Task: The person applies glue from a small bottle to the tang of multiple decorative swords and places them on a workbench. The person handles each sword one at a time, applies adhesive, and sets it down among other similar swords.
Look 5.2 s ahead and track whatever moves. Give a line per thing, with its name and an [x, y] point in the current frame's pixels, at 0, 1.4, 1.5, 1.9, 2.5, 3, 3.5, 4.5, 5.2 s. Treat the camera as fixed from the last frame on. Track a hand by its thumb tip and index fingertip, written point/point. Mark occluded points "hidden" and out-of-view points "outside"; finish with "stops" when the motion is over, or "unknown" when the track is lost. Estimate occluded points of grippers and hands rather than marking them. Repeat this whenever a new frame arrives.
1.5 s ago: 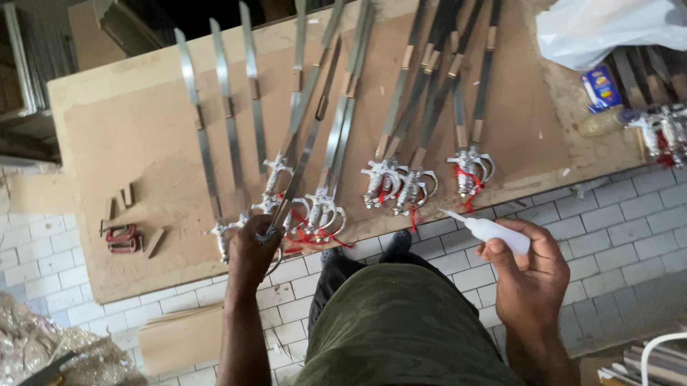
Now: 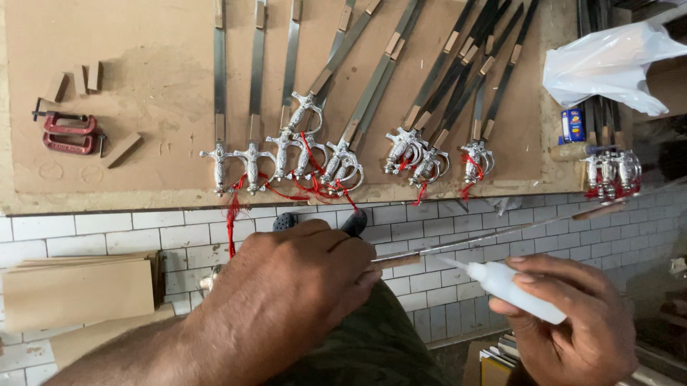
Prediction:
small white glue bottle: [513, 289] [533, 265] [519, 250] [410, 213] [538, 297] [518, 294] [563, 302] [495, 303] [578, 272]
silver-hilted sword with red tassel: [483, 238] [485, 233] [483, 224] [386, 214] [293, 221] [289, 240] [287, 235] [291, 255] [358, 167]
left hand: [374, 286]/[356, 271] [359, 266]/[360, 264] [338, 262]/[335, 257] [344, 233]/[330, 222] [335, 232]/[315, 221] [337, 259]/[323, 236] [335, 258]/[312, 230] [351, 275]/[306, 260] [387, 174]/[363, 165]
right hand: [492, 294]/[519, 276] [549, 281]/[550, 249] [534, 269]/[526, 230] [423, 221]/[410, 202] [529, 307]/[546, 290] [497, 298]/[536, 281] [545, 299]/[585, 289] [477, 305]/[509, 291] [567, 273]/[584, 268]

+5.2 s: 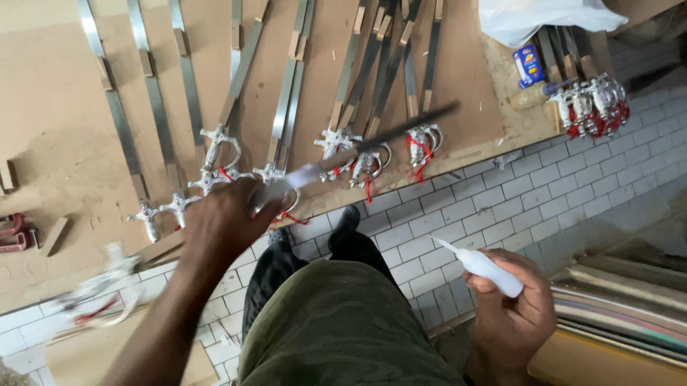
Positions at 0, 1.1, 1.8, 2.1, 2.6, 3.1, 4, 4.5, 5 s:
small white glue bottle: [488, 271] [545, 192] [419, 242] [346, 313] [307, 353] [351, 337] [309, 351] [357, 315] [335, 230]
silver-hilted sword with red tassel: [252, 204] [363, 83] stops
silver-hilted sword with red tassel: [286, 91] [293, 94] [339, 123] [301, 262] [285, 311] [260, 320] [261, 289] [279, 275] [274, 253]
left hand: [282, 204]/[258, 200] [297, 178]/[267, 156] [222, 270]/[209, 248] [189, 353]/[187, 323] outside/[177, 357] outside/[157, 360] outside/[190, 337] outside/[189, 329] [148, 344]/[145, 292]
right hand: [476, 274]/[495, 264] [543, 199]/[551, 185] [414, 256]/[425, 227] [338, 322]/[348, 293] [306, 351]/[303, 336] [344, 337]/[354, 323] [300, 357]/[311, 332] [350, 321]/[364, 297] [350, 247]/[347, 212]

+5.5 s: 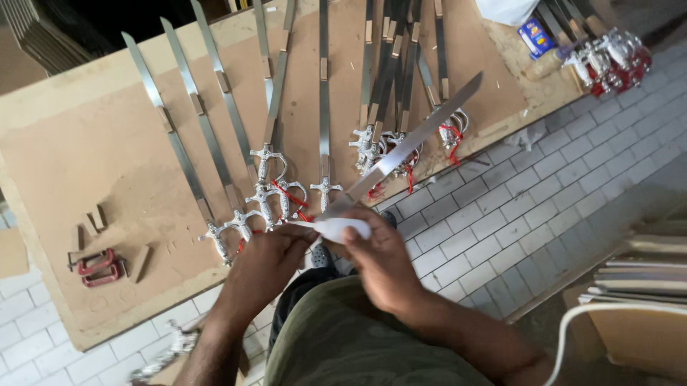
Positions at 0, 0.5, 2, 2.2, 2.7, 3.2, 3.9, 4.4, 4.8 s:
small white glue bottle: [341, 228] [458, 253] [422, 279] [415, 281] [445, 263] [501, 217] [591, 149] [597, 136] [604, 137]
silver-hilted sword with red tassel: [295, 241] [231, 295] [232, 320] [232, 325] [231, 322] [275, 251] [375, 196] [365, 106] [368, 64]
left hand: [308, 237]/[312, 235] [258, 293]/[246, 285] [273, 314]/[247, 316] [275, 316]/[249, 315] [272, 312]/[252, 304] [316, 241]/[300, 217] [422, 177]/[409, 154] [385, 91]/[371, 97] [346, 120]/[322, 109]
right hand: [349, 229]/[342, 216] [453, 268]/[465, 239] [414, 290]/[425, 262] [407, 292]/[416, 265] [436, 269]/[446, 245] [492, 224]/[508, 206] [574, 158]/[604, 131] [587, 141]/[599, 125] [598, 139]/[604, 133]

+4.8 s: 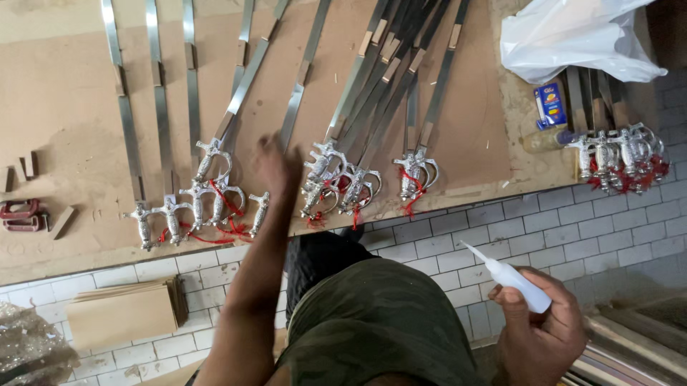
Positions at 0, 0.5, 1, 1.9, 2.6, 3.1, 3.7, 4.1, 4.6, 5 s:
small white glue bottle: [517, 284] [484, 251] [384, 276] [209, 377] outside outside [190, 384] [245, 370] [292, 288] [267, 282]
silver-hilted sword with red tassel: [292, 113] [290, 116] [312, 135] [234, 297] [222, 294] [212, 299] [256, 276] [277, 259] [258, 269] [250, 255]
left hand: [300, 143]/[277, 124] [284, 199]/[269, 196] [195, 269]/[187, 250] outside/[66, 358] outside/[65, 360] outside/[57, 362] outside/[78, 350] [78, 372]/[82, 333] [109, 324]/[95, 270] [231, 269]/[233, 264]
right hand: [509, 285]/[522, 279] [477, 258]/[493, 239] [379, 287]/[390, 264] [215, 364]/[202, 358] outside outside/[207, 381] [185, 383]/[192, 372] outside/[261, 362] [299, 298]/[302, 267] [272, 291]/[277, 267]

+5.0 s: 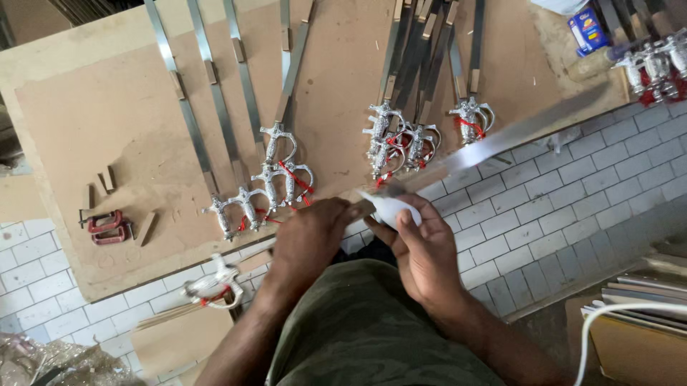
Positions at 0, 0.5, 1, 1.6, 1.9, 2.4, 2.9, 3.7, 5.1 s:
small white glue bottle: [394, 210] [486, 268] [458, 278] [499, 262] [460, 279] [437, 278] [481, 266] [516, 236] [620, 144]
silver-hilted sword with red tassel: [349, 209] [246, 287] [236, 297] [240, 290] [246, 281] [250, 289] [248, 288] [279, 219] [385, 49]
silver-hilted sword with red tassel: [294, 61] [294, 61] [294, 61] [294, 61] [294, 61] [294, 61] [294, 61] [294, 61] [306, 44]
left hand: [351, 210]/[348, 209] [276, 281]/[260, 269] [278, 298]/[260, 279] [278, 296]/[264, 260] [286, 288]/[256, 267] [298, 290]/[266, 268] [287, 293]/[258, 270] [315, 218]/[296, 207] [310, 119]/[303, 136]
right hand: [405, 213]/[397, 197] [475, 279]/[493, 249] [447, 290]/[462, 263] [484, 267]/[509, 251] [449, 286]/[474, 262] [423, 283]/[444, 262] [464, 274]/[487, 252] [503, 241]/[528, 224] [616, 147]/[627, 134]

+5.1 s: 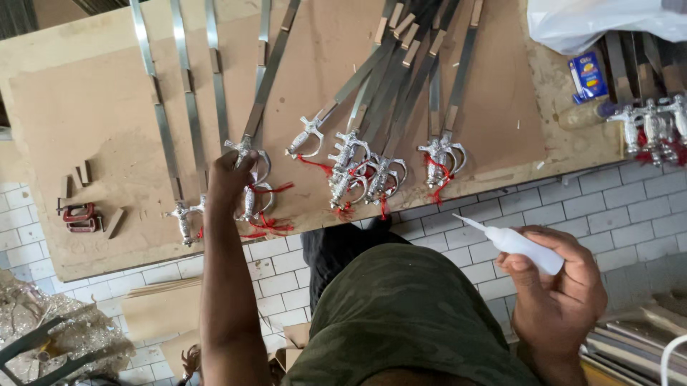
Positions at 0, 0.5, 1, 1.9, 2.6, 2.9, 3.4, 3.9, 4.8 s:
small white glue bottle: [522, 249] [404, 281] [284, 355] [283, 356] [223, 378] [217, 372] [242, 373] [243, 378] [323, 223]
silver-hilted sword with red tassel: [273, 66] [348, 166] [247, 288] [229, 300] [239, 271] [222, 288] [239, 293] [293, 280] [310, 226]
left hand: [260, 148]/[254, 163] [213, 269]/[213, 251] [130, 354]/[135, 323] [106, 365]/[111, 330] [121, 357]/[141, 355] [113, 366]/[133, 364] [116, 370]/[132, 362] [137, 368]/[160, 346] [203, 252]/[160, 208]
right hand: [516, 252]/[532, 238] [397, 294]/[417, 263] [287, 353]/[276, 339] [280, 351]/[289, 349] [225, 371]/[222, 364] [218, 368]/[215, 359] [241, 368]/[244, 363] [243, 369]/[240, 366] [323, 227]/[333, 211]

